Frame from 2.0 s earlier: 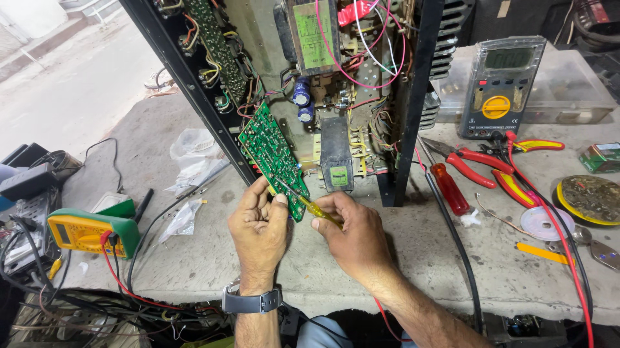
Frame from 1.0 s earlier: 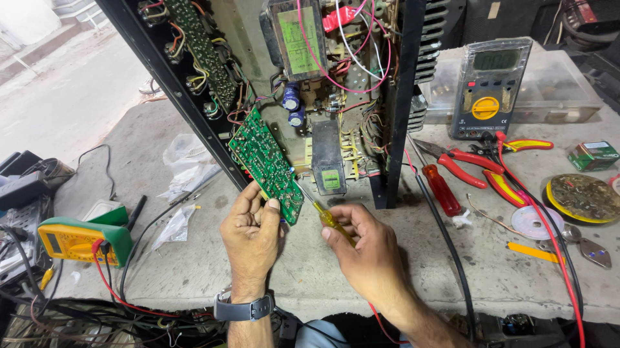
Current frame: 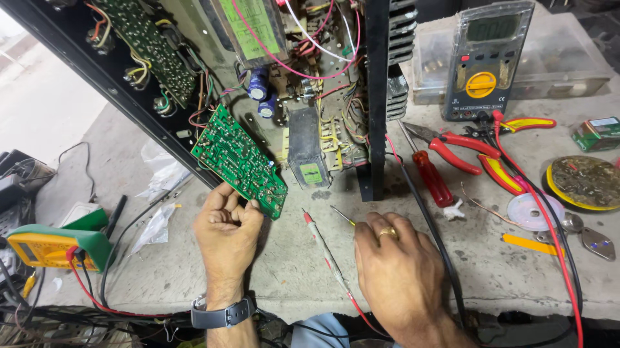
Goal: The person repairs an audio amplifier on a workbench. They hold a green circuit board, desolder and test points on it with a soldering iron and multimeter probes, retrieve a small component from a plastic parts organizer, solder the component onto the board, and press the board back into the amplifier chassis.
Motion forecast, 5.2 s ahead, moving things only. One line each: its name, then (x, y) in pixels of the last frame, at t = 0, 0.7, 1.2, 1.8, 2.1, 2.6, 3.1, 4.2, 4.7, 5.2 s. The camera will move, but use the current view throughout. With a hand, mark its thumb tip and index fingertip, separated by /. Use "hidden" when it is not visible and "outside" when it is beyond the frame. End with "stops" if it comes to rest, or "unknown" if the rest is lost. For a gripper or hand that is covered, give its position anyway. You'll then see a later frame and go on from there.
yellow-handled screwdriver: (355, 224) (372, 237) (385, 247) stops
multimeter probe with red lead: (325, 251) (340, 202) (297, 190) (294, 189) (295, 190) (293, 188) (295, 185) (296, 188) (289, 186) (291, 185)
right hand: (361, 247)/(359, 226) (322, 210)/(325, 191) (287, 195)/(288, 181) (285, 195)/(286, 181) (283, 194)/(283, 181) (284, 195)/(285, 184) (287, 191)/(290, 180) (284, 194)/(288, 183) (282, 193)/(287, 183) (287, 191)/(290, 180)

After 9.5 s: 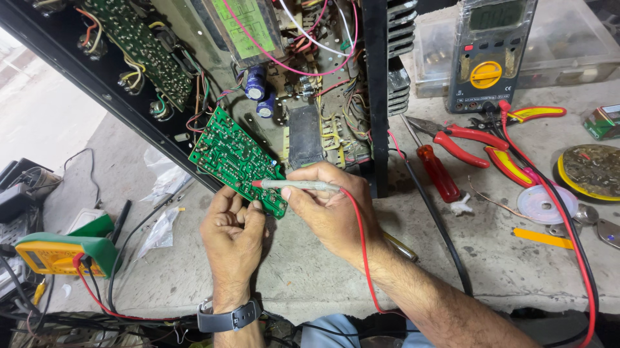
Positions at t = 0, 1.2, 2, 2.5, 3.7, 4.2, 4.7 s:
multimeter probe with red lead: (296, 185) (307, 185) (298, 188) (297, 189) (296, 193) stops
right hand: (288, 193)/(289, 178) (296, 190)/(298, 177) (290, 193)/(293, 178) (288, 196)/(291, 179) (287, 198)/(290, 186) (283, 205)/(285, 187) (285, 204)/(287, 188)

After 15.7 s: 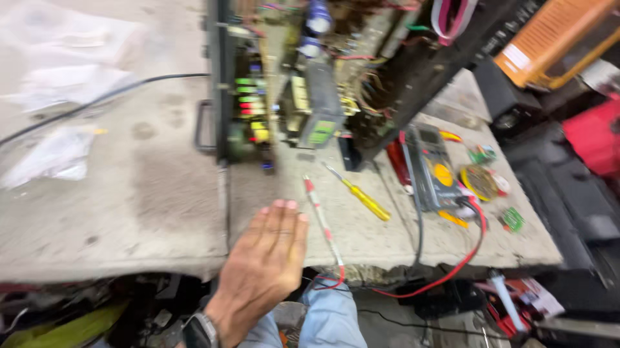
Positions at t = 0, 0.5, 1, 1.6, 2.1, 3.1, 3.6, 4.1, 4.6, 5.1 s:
clear plastic parts organizer: hidden hidden (272, 334) (84, 283) (88, 288) (30, 313) outside outside outside (78, 279)
left hand: (286, 254)/(290, 222) (302, 286)/(296, 234) unknown

